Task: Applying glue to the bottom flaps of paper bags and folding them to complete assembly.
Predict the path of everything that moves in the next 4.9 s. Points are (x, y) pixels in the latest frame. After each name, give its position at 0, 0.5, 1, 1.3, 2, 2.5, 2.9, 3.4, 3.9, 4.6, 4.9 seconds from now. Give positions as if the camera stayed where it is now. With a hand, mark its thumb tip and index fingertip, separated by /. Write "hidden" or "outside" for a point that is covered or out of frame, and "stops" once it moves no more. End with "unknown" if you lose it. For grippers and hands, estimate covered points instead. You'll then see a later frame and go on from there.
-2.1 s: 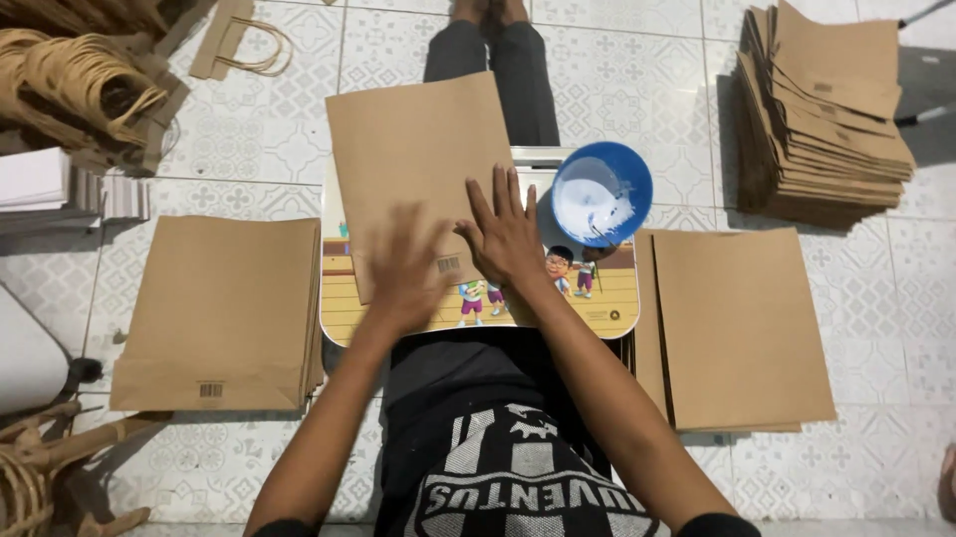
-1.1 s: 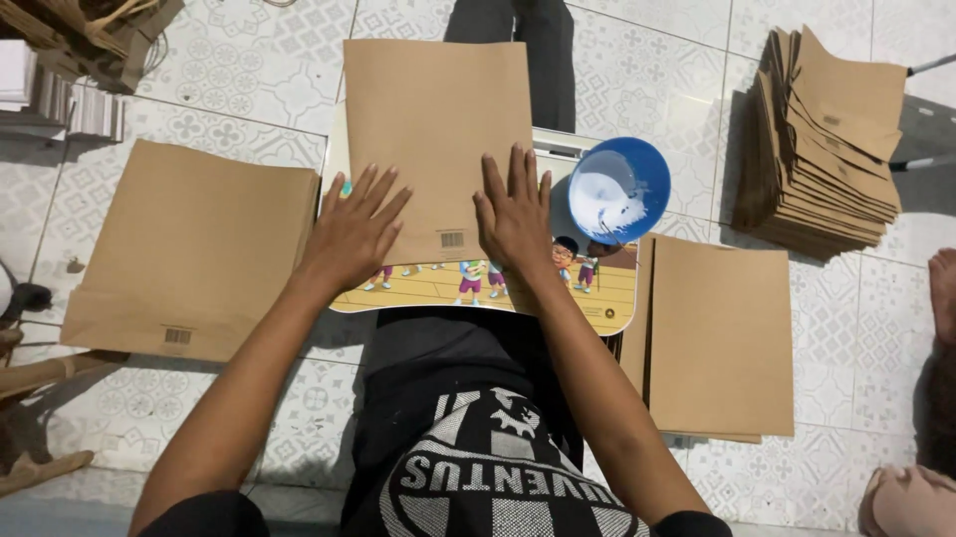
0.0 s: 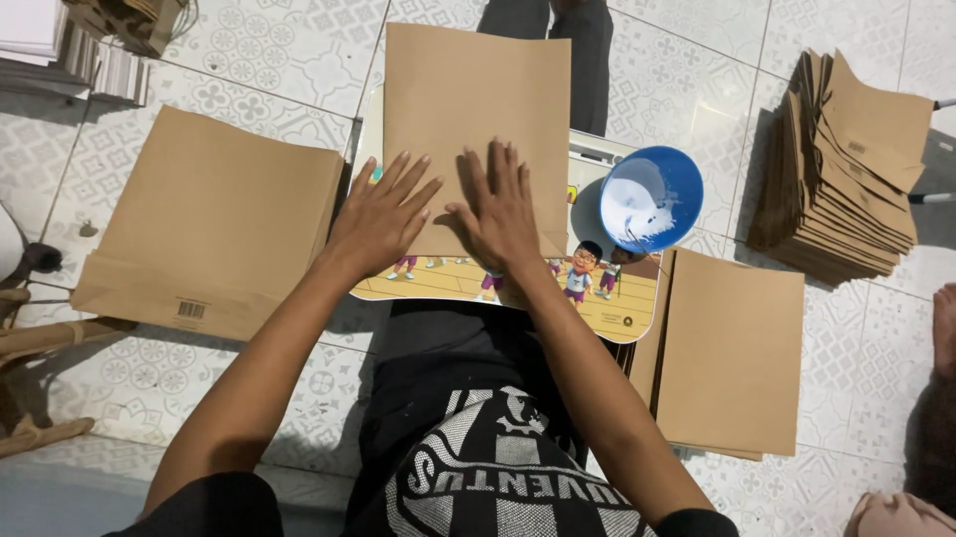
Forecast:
brown paper bag: (475, 145) (479, 143) (498, 143) (498, 143) (498, 139) (493, 152) (408, 141) (308, 251) (289, 255) (336, 261) (295, 259)
left hand: (428, 212)/(441, 182) (429, 224)/(433, 188) (515, 303)/(513, 269) (519, 283)/(535, 264) (490, 272)/(502, 250) (473, 284)/(489, 266) (373, 279)/(340, 249) (228, 363)/(186, 357) (177, 300)/(140, 271) (212, 279)/(180, 254) (192, 274)/(172, 246)
right hand: (444, 206)/(467, 150) (523, 199)/(543, 161) (534, 189)/(529, 154) (543, 55)/(547, 49) (499, 21)/(514, 20) (502, 40)/(512, 36) (446, 42)/(445, 29) (297, 185)/(313, 155) (189, 325)/(192, 279) (246, 381)/(236, 316) (265, 374)/(252, 315)

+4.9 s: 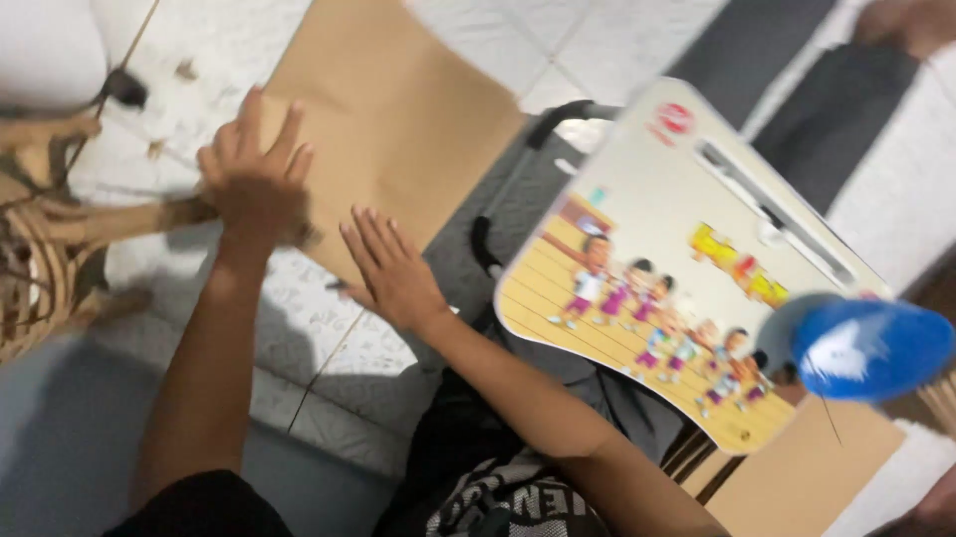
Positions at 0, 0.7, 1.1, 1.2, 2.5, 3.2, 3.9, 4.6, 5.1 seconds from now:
brown paper bag: (381, 134) outside stops
brown paper bag: (814, 470) (814, 470) (842, 479) (818, 467) (726, 102) (732, 152) (717, 172) (727, 173) (720, 168)
left hand: (305, 144)/(299, 103) outside (870, 492)/(900, 473) (831, 469)/(869, 450) (653, 89)/(651, 16) (680, 151)/(724, 109) (645, 262)/(696, 218) (701, 301)/(746, 251) (712, 291)/(738, 246)
right hand: (338, 292)/(349, 222) outside outside outside (875, 402)/(922, 378) (740, 345)/(778, 317) (723, 349)/(799, 309) (871, 388)/(906, 403) outside

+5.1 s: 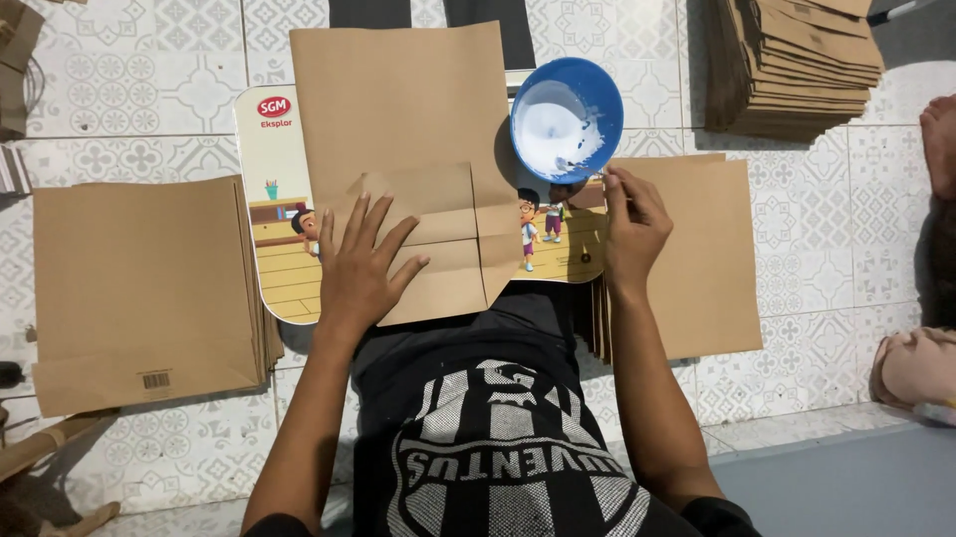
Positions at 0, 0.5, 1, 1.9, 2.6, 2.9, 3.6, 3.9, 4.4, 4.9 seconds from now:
thin glue applicator stick: (589, 170) (596, 153) (604, 173) (599, 149) (514, 201) (527, 204) (501, 196) (510, 219) (518, 226) (519, 217)
right hand: (610, 176)/(612, 167) (615, 163)/(612, 153) (638, 186)/(638, 191) (612, 164)/(617, 167) (533, 212)/(537, 215) (552, 221)/(554, 225) (518, 208)/(523, 211) (523, 215)/(529, 219) (519, 211)/(522, 216) (530, 217)/(533, 220)

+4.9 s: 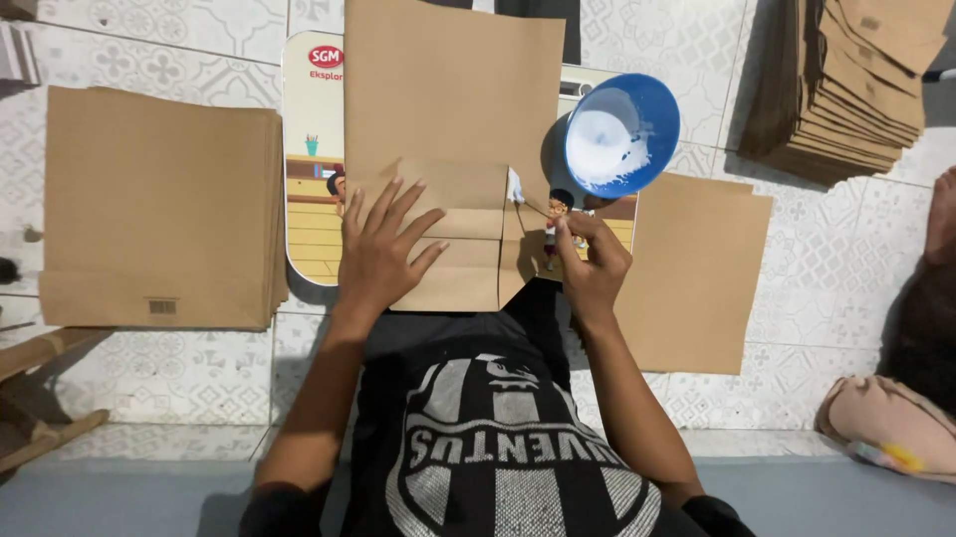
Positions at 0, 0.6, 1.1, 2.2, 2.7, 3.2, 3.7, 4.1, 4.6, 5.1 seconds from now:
thin glue applicator stick: (536, 210) (541, 203) (537, 209) (556, 220) (554, 223) (545, 217) (543, 215) (550, 211) (535, 201) (386, 184)
left hand: (449, 241)/(442, 212) (446, 241)/(443, 211) (446, 243)/(440, 213) (447, 238)/(442, 208) (448, 236)/(441, 206) (447, 237)/(442, 207) (443, 234)/(438, 211) (403, 211)/(395, 199) (373, 208)/(353, 187) (378, 200)/(349, 182)
right hand: (558, 221)/(561, 225) (560, 215)/(564, 221) (556, 221)/(562, 227) (577, 233)/(578, 242) (569, 234)/(571, 247) (558, 232)/(560, 242) (564, 229)/(565, 236) (572, 225)/(572, 233) (564, 217)/(569, 221) (408, 189)/(416, 194)

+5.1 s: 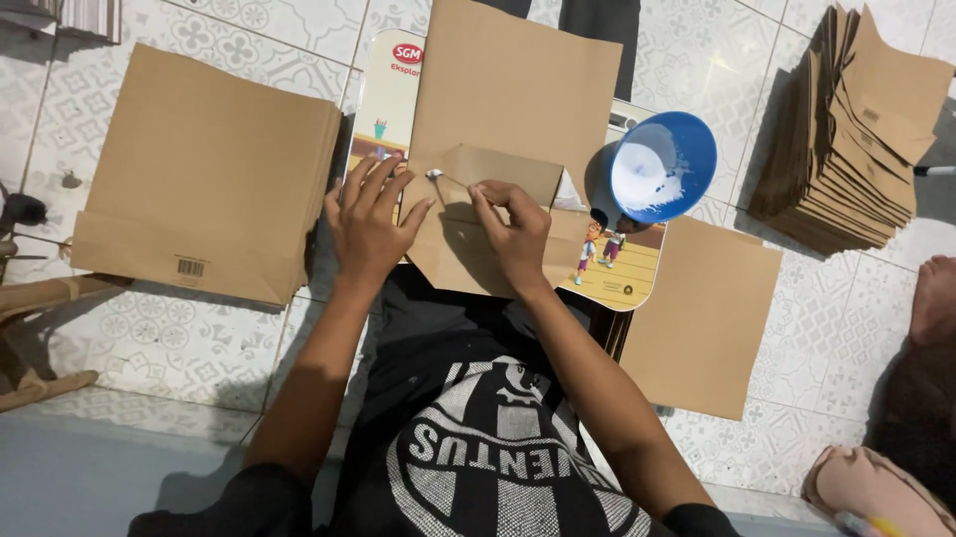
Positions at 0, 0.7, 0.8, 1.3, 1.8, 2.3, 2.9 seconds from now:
brown paper bag: (508, 154) (512, 136) stops
thin glue applicator stick: (453, 182) (444, 178) (448, 170) (426, 176) (445, 170) (473, 150) (476, 153)
left hand: (433, 199)/(411, 177) (436, 188)/(415, 161) (441, 189)/(412, 158) (428, 196)/(409, 157) (442, 189)/(410, 157) (450, 196)/(436, 158) (453, 199)/(440, 168)
right hand: (472, 190)/(478, 195) (456, 191)/(465, 201) (457, 183)/(468, 193) (432, 196)/(441, 204) (456, 186)/(467, 196) (482, 164)/(491, 175) (487, 162)/(493, 174)

